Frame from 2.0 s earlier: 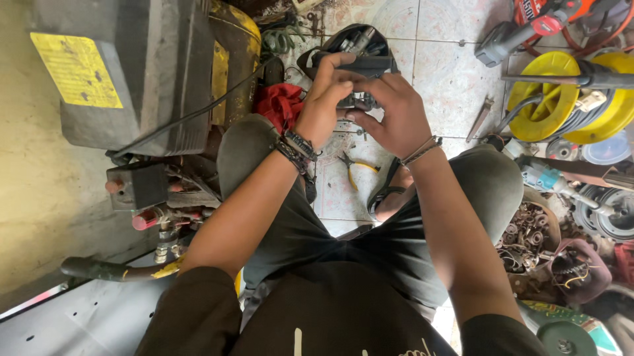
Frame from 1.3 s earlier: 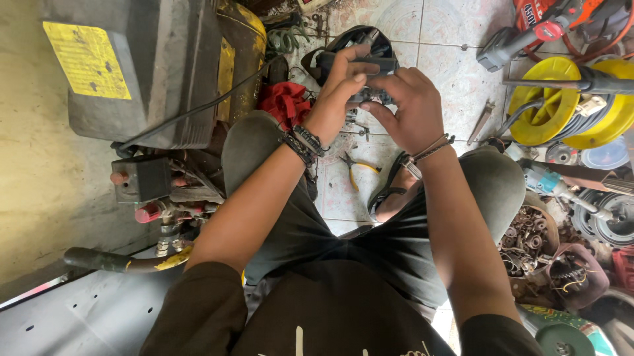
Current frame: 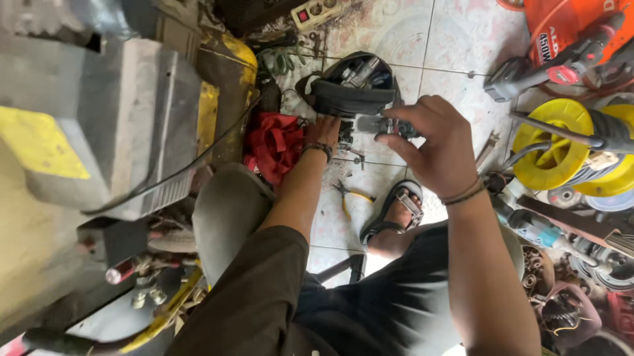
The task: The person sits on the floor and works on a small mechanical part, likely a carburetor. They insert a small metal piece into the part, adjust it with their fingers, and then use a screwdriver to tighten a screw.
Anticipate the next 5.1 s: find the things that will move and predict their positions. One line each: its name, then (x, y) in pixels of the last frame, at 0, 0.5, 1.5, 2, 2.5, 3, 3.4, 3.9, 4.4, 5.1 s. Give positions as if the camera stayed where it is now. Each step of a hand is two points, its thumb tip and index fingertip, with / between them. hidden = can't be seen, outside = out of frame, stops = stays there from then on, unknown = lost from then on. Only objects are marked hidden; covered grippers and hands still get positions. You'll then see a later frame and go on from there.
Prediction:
grey metal carburetor body: (343, 132) (346, 117) (414, 63) (434, 77) (472, 56) hidden hidden (364, 36) (393, 41) (415, 49)
black throttle slide with spring and cap: (384, 126) (388, 122) (475, 71) (456, 83) (435, 95) (431, 86) (430, 85) (441, 78) (425, 73) (425, 75)
left hand: (342, 131)/(338, 116) (341, 112)/(343, 105) (387, 78)/(384, 30) (372, 66)/(390, 25) (375, 68)/(386, 31) (376, 65)/(380, 27) (380, 74)/(385, 17) (390, 50)/outside (376, 45)/(376, 8) (376, 48)/(376, 14)
right hand: (378, 137)/(386, 114) (384, 132)/(387, 108) (461, 79)/(478, 59) (442, 93)/(455, 74) (424, 107)/(436, 84) (424, 98)/(434, 76) (422, 97)/(431, 75) (431, 87)/(441, 65) (416, 85)/(424, 63) (414, 86)/(423, 65)

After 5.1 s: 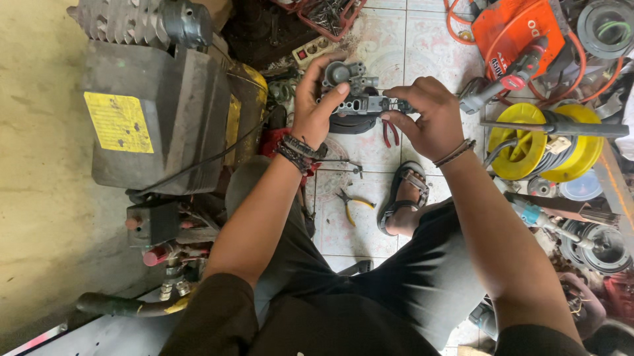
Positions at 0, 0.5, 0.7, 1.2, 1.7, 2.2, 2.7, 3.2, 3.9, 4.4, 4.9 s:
black throttle slide with spring and cap: (390, 104) (387, 107) (386, 107) (382, 109) (380, 109) (376, 110) stops
right hand: (382, 113)/(387, 96) (373, 117)/(379, 99) (373, 117)/(380, 100) (371, 118)/(374, 98) (369, 119)/(373, 97) (381, 115)/(369, 95) (378, 115)/(370, 95) (378, 115)/(387, 97) (377, 108)/(381, 99) stops

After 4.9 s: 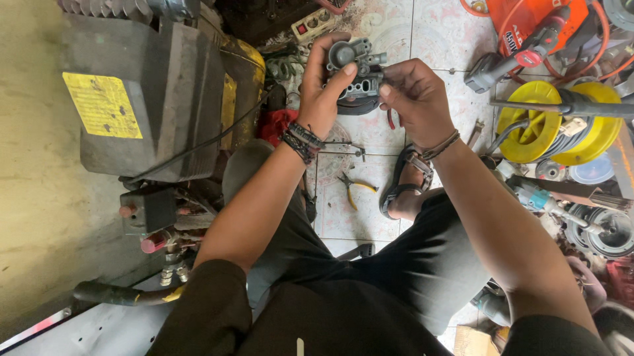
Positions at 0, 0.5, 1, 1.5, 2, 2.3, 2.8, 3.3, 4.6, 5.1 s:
grey metal carburetor body: (356, 69) (363, 71) (367, 82) (362, 84) (356, 89) (369, 95) (362, 88) (354, 88) stops
black throttle slide with spring and cap: (380, 85) (393, 80) (398, 83) (391, 83) (382, 92) (393, 87) (384, 86) (384, 85) (391, 89) (386, 94)
left hand: (352, 66)/(349, 39) (348, 77)/(346, 43) (361, 98)/(358, 64) (375, 85)/(356, 67) (372, 85)/(353, 73) (359, 85)/(358, 84) (367, 87)/(357, 70) (366, 81)/(339, 78) (371, 87)/(342, 77) (369, 89)/(340, 81)
right hand: (381, 88)/(385, 76) (396, 84)/(396, 70) (400, 83)/(397, 72) (396, 83)/(392, 71) (384, 87)/(383, 79) (397, 84)/(390, 78) (389, 80)/(389, 82) (387, 82)/(380, 76) (398, 77)/(405, 76) (386, 88)/(388, 86)

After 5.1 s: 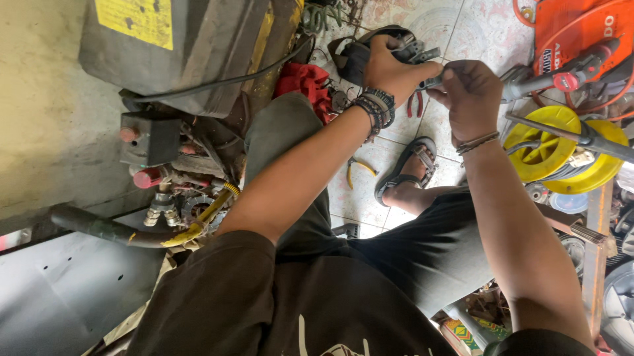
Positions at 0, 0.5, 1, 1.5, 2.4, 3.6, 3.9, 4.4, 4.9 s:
grey metal carburetor body: (416, 58) (430, 66) (427, 66) (411, 54) (427, 45) (438, 41) (443, 54) (436, 48) (426, 60)
black throttle slide with spring and cap: (442, 77) (448, 73) (446, 71) (449, 66) (456, 53) (453, 63) (451, 84) (451, 78) (454, 83)
left hand: (437, 66)/(400, 48) (418, 60)/(410, 43) (427, 56)/(414, 41) (438, 70)/(394, 42) (445, 37)/(420, 17) (443, 65)/outside (450, 83)/(461, 7) (434, 78)/(434, 13) (432, 73)/(430, 26)
right hand: (444, 71)/(446, 69) (453, 69)/(454, 68) (452, 67)/(454, 68) (439, 68)/(443, 74) (446, 65)/(461, 41) (447, 82)/(452, 49) (443, 98)/(454, 56) (445, 92)/(458, 48) (437, 99)/(460, 65)

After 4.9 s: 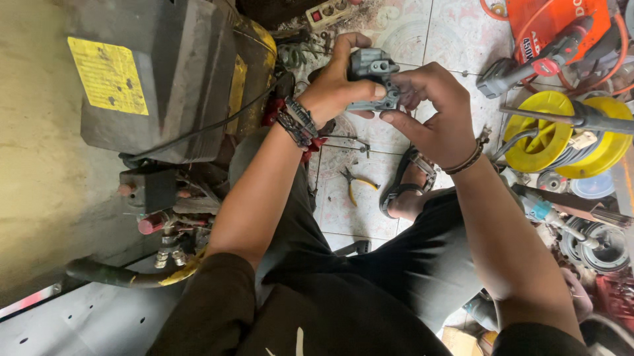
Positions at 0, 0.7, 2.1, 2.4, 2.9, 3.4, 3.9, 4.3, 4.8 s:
grey metal carburetor body: (371, 79) (372, 83) (380, 57) (374, 55) (374, 65) (375, 70) (377, 70) (372, 67) (354, 48)
black throttle slide with spring and cap: (392, 97) (388, 101) hidden hidden hidden hidden hidden hidden (389, 82)
left hand: (377, 90)/(369, 49) (378, 97)/(368, 53) (405, 84)/(367, 40) (400, 86)/(357, 31) (396, 98)/(360, 31) (383, 94)/(370, 38) (392, 96)/(372, 38) (385, 89)/(365, 34) (381, 75)/(340, 16)
right hand: (381, 113)/(393, 80) (371, 118)/(382, 89) (388, 94)/(405, 80) (385, 99)/(402, 76) (393, 112)/(387, 118) (390, 124)/(389, 132) (392, 112)/(389, 121) (389, 119)/(390, 127) (389, 113)/(397, 101)

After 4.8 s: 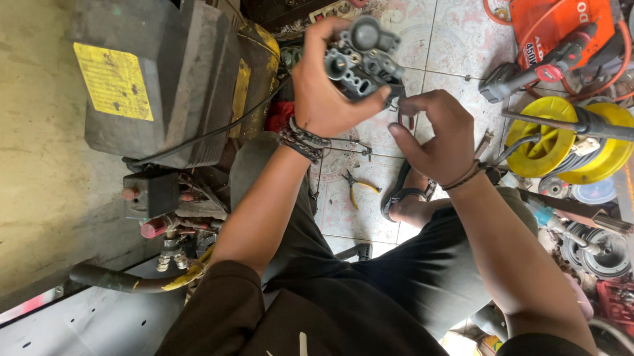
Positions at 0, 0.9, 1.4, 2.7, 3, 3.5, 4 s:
grey metal carburetor body: (362, 59) (366, 59) (376, 71) (364, 56) stops
left hand: (388, 87)/(348, 28) (384, 87)/(348, 30) (391, 91)/(367, 38) (383, 85)/(348, 28) stops
right hand: (394, 123)/(403, 111) (379, 109)/(398, 109) (388, 106)/(405, 122) (387, 120)/(399, 110) (394, 111)/(397, 112) (397, 108)/(398, 108) (391, 111)/(395, 106)

